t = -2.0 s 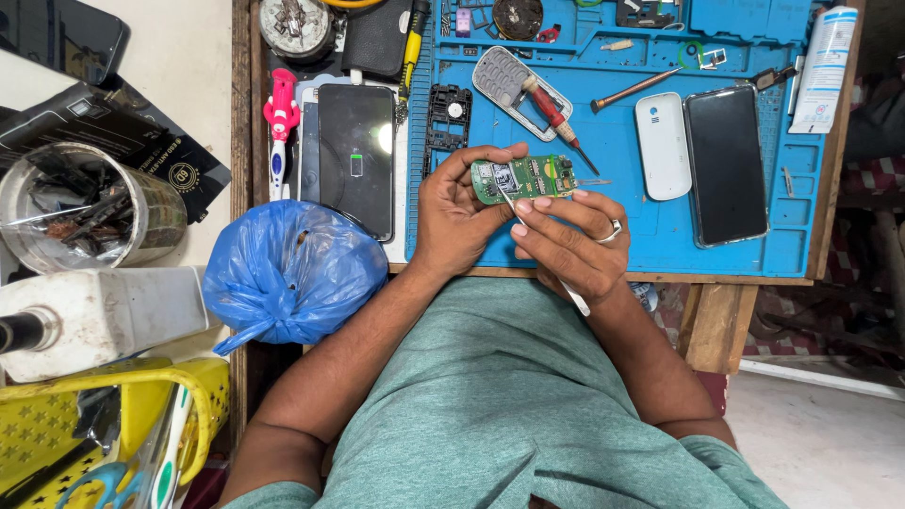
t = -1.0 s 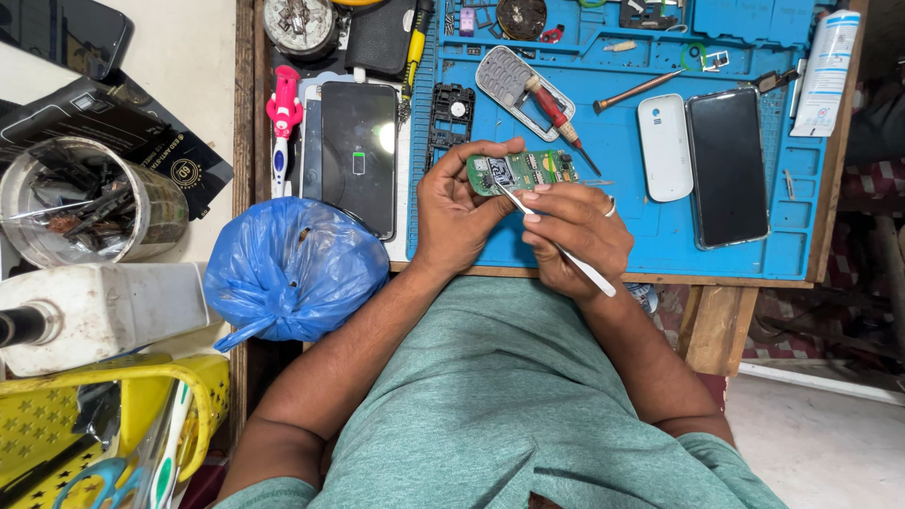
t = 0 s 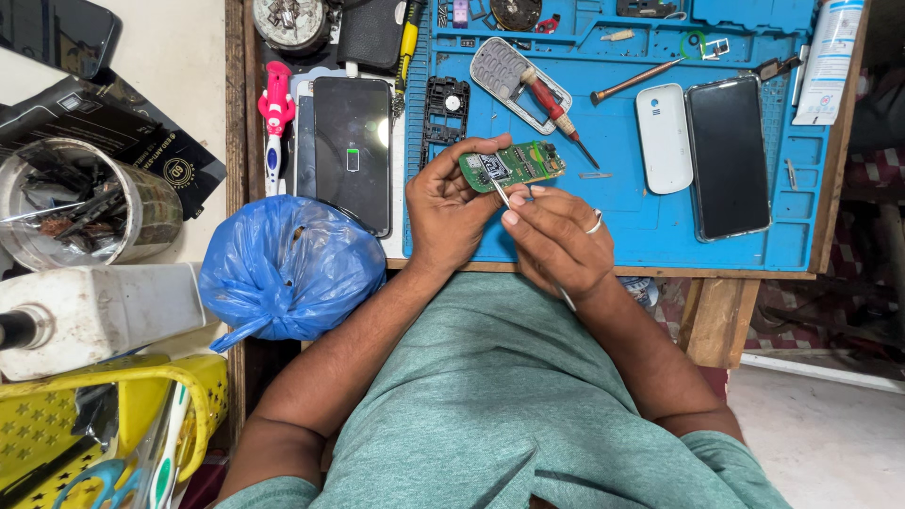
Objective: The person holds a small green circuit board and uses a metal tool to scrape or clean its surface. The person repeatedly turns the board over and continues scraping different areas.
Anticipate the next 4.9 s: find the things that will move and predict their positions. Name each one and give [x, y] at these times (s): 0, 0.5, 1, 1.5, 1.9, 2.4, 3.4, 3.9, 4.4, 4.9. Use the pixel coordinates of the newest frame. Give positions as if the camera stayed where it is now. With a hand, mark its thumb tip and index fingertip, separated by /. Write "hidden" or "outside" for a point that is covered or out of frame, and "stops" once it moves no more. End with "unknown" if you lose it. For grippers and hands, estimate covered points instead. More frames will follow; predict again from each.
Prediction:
metal tweezers: [534, 245] [525, 240] [548, 246] [528, 250] [525, 247] [526, 243] [524, 259] [582, 223] [595, 237] [594, 240]
left hand: [512, 185]/[497, 142] [510, 185]/[491, 145] [511, 190]/[491, 144] [512, 192]/[494, 147] [512, 185]/[493, 147] [507, 184]/[488, 146] [508, 194]/[489, 150] [513, 196]/[487, 143] [517, 209]/[495, 142] [517, 218]/[496, 158]
right hand: [514, 214]/[506, 211] [515, 210]/[502, 207] [513, 214]/[519, 214] [506, 220]/[502, 215] [503, 218]/[501, 210] [505, 211]/[501, 205] [505, 222]/[495, 219] [550, 202]/[571, 190] [547, 219]/[579, 217] [540, 227]/[574, 217]

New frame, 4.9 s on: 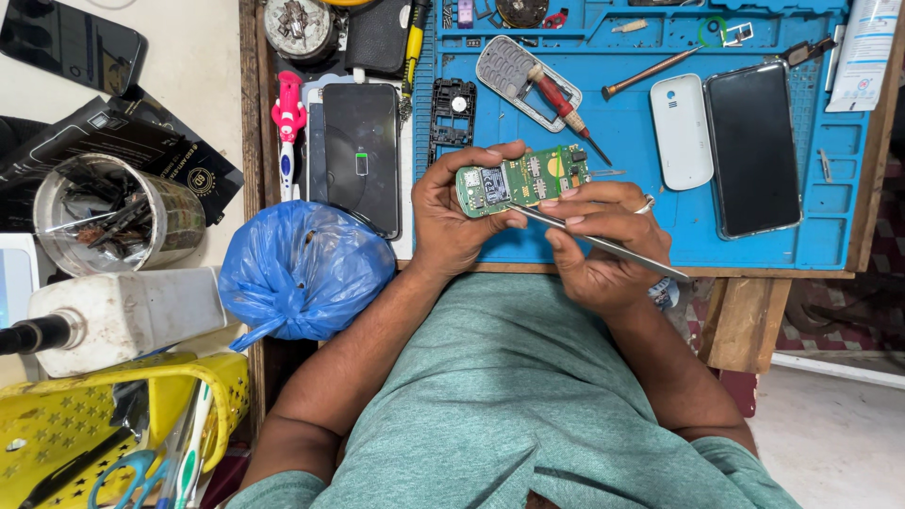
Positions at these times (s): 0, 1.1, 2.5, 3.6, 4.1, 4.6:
small green circuit board: [522, 180] [520, 186] [523, 159] [516, 157] [521, 156] [515, 152]
metal tweezers: [598, 242] [571, 242] [587, 233] [547, 245] [555, 241] [560, 249]
left hand: [521, 220]/[499, 159] [520, 214]/[512, 159] [504, 196]/[497, 145] [511, 199]/[493, 149] [508, 196]/[495, 140] [502, 190]/[488, 130]
right hand: [542, 229]/[577, 219] [532, 238]/[558, 227] [540, 212]/[572, 201] [519, 203]/[522, 192] [517, 199]/[525, 190] [522, 214]/[534, 208]

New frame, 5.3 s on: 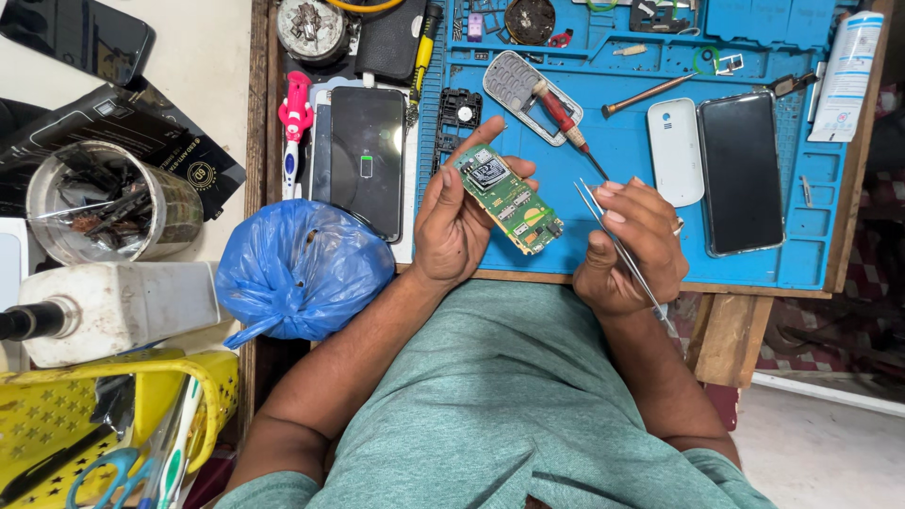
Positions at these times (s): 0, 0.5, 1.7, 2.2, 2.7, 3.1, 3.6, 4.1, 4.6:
small green circuit board: [508, 199] [513, 196] [524, 171] [524, 171] [528, 172] [524, 168] [528, 175] [528, 183] [502, 214]
metal tweezers: [624, 254] [624, 241] [555, 242] [554, 250] [552, 244] [567, 245] [591, 241] [603, 233] [614, 222]
left hand: [444, 165]/[495, 125] [453, 173]/[493, 130] [507, 190]/[498, 137] [512, 186]/[497, 141] [517, 193]/[502, 153] [498, 179]/[494, 139] [499, 188]/[497, 140] [495, 192]/[503, 130] [451, 174]/[504, 134]
right hand: [591, 235]/[610, 217] [588, 222]/[611, 203] [525, 213]/[529, 198] [540, 218]/[527, 201] [540, 213]/[529, 206] [542, 211]/[550, 211] [555, 211]/[571, 201] [571, 203]/[581, 194] [585, 198]/[593, 187]

